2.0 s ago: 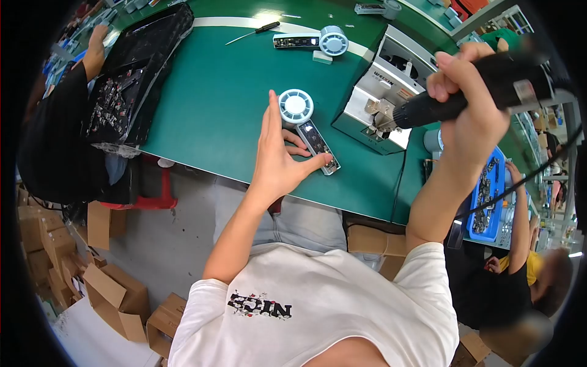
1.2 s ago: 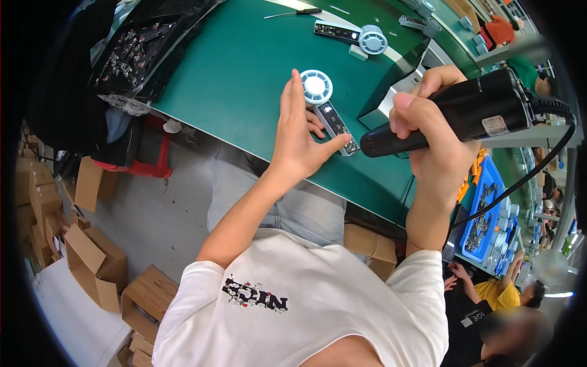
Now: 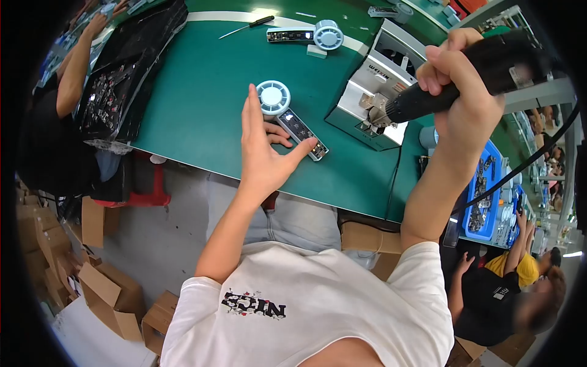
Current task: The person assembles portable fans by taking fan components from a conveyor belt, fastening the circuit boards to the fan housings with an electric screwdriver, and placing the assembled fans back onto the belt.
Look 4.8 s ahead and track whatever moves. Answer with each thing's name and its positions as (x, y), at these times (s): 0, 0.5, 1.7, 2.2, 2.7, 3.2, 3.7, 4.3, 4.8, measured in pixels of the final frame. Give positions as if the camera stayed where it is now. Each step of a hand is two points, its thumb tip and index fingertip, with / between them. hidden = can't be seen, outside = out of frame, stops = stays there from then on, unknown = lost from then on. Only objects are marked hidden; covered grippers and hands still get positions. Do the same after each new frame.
black electric screwdriver: (463, 78) (409, 93) (480, 95) (469, 84) (414, 97) (387, 91) (545, 141) (529, 175) (525, 146)
light blue portable fan: (286, 117) (271, 119) (296, 126) (324, 142) (322, 143) (322, 147) (322, 143) (383, 1) (385, 2)
left hand: (312, 140)/(252, 87) (297, 136)/(233, 96) (315, 146)/(263, 91) (334, 163)/(295, 100) (333, 165)/(293, 102) (330, 165)/(293, 102) (329, 142)/(309, 98) outside outside
right hand: (435, 47)/(449, 49) (343, 77)/(373, 70) (461, 59)/(465, 54) (428, 58)/(442, 60) (346, 80)/(375, 74) (302, 104)/(327, 96) (524, 105)/(532, 104) (574, 206)/(565, 207) (575, 169)/(569, 167)

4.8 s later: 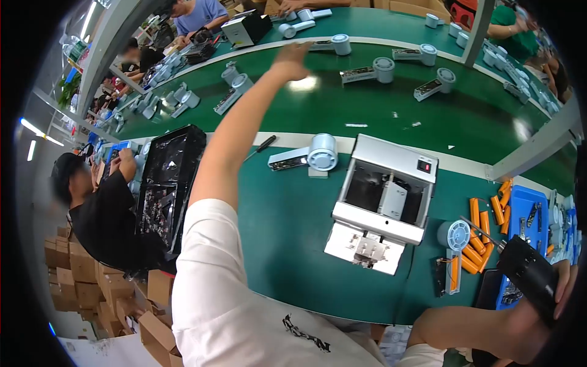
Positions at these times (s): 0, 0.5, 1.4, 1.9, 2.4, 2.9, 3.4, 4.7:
black electric screwdriver: (530, 275) (461, 352) (368, 302) (274, 334) (295, 322) (277, 317) (273, 316) (363, 311)
light blue portable fan: (236, 92) (249, 78) (302, 262) (307, 278) (306, 278) (307, 276) (307, 277) (299, 266)
left hand: (306, 70)/(310, 41) (243, 92)/(252, 66) (305, 278)/(271, 236) (311, 291)/(278, 251) (308, 287)/(282, 254) (306, 286)/(285, 252) (305, 286)/(284, 252) (301, 275)/(272, 250)

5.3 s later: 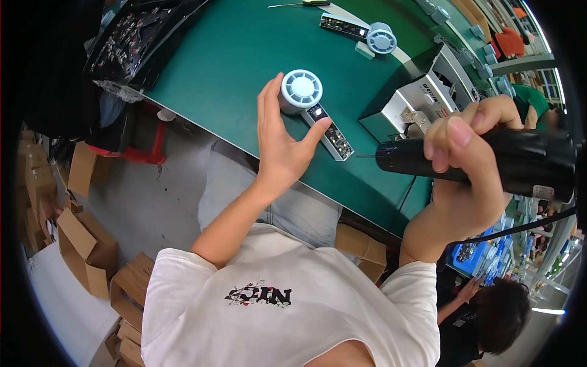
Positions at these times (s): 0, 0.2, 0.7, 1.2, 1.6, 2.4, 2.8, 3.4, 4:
black electric screwdriver: (477, 161) (454, 149) (443, 151) (438, 164) (428, 204) (518, 153) (500, 137) (458, 129) (451, 164)
right hand: (453, 123)/(472, 119) (421, 115)/(442, 107) (407, 120)/(434, 111) (377, 189)/(418, 170) (388, 236)/(410, 235) (541, 132)/(542, 131) (494, 108)/(497, 110) (425, 97)/(444, 97) (409, 203)/(438, 181)

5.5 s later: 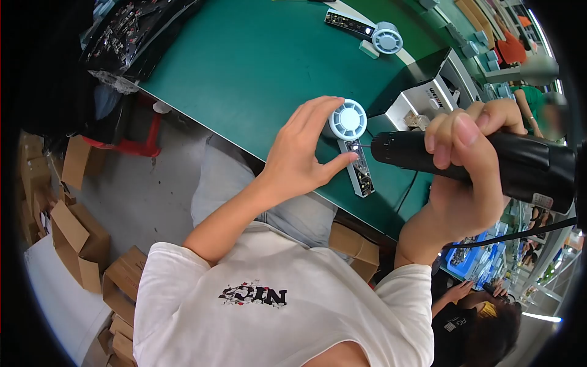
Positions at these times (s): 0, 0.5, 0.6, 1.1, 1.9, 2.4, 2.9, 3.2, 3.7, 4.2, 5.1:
black electric screwdriver: (472, 161) (467, 160) (467, 160) (468, 145) (565, 225) (561, 239) (540, 244) (536, 234) (526, 193) (529, 193) (556, 230)
light blue portable fan: (371, 32) (371, 32) (371, 32) (371, 32) (396, 26) (445, 38) (462, 53) stops
left hand: (351, 155)/(343, 102) (348, 154)/(343, 102) (348, 154)/(343, 102) (350, 154)/(344, 102) (388, 27)/(403, 22) (432, 38)/(444, 26) unknown
right hand: (462, 116)/(478, 115) (443, 122)/(465, 114) (441, 123)/(462, 115) (414, 110)/(446, 112) (570, 216)/(571, 218) (568, 229)/(566, 232) (555, 270)/(548, 274) (561, 275)/(557, 277) (567, 242)/(560, 245) (562, 224)/(570, 221) (536, 222)/(570, 220)

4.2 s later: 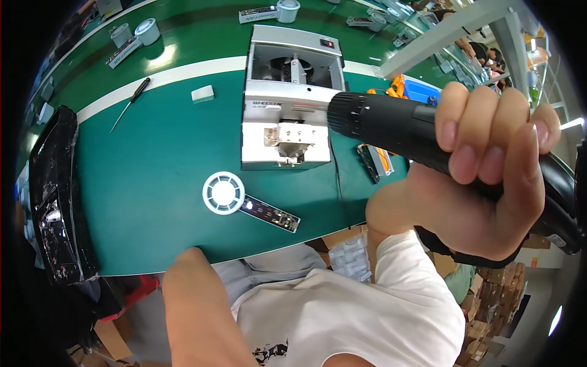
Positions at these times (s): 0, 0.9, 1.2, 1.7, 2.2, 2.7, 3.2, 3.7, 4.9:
black electric screwdriver: (440, 142) (520, 182) (512, 190) (477, 194) (490, 233) (514, 226) (457, 132) (372, 69) (299, 69)
left hand: (163, 340)/(238, 278) (254, 336)/(290, 272) (244, 313)/(279, 259) (187, 309)/(232, 266) (235, 363)/(262, 309) unknown
right hand: (531, 150)/(544, 141) (474, 188)/(545, 158) (511, 221)/(540, 191) (551, 284)/(559, 255) (520, 338)/(535, 313) (539, 303)/(538, 292) (536, 200)/(515, 180) (427, 7)/(423, 21) (310, 6)/(323, 24)

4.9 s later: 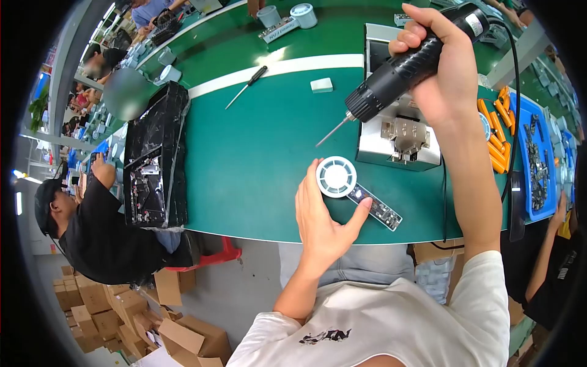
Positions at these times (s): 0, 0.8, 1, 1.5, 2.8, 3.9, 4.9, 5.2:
black electric screwdriver: (413, 66) (420, 57) (422, 57) (419, 57) (439, 58) (538, 166) (472, 69) (422, 55)
right hand: (411, 7)/(427, 24) (412, 8)/(427, 32) (413, 8)/(428, 33) (413, 8)/(427, 28) (439, 1)/(450, 19) unknown

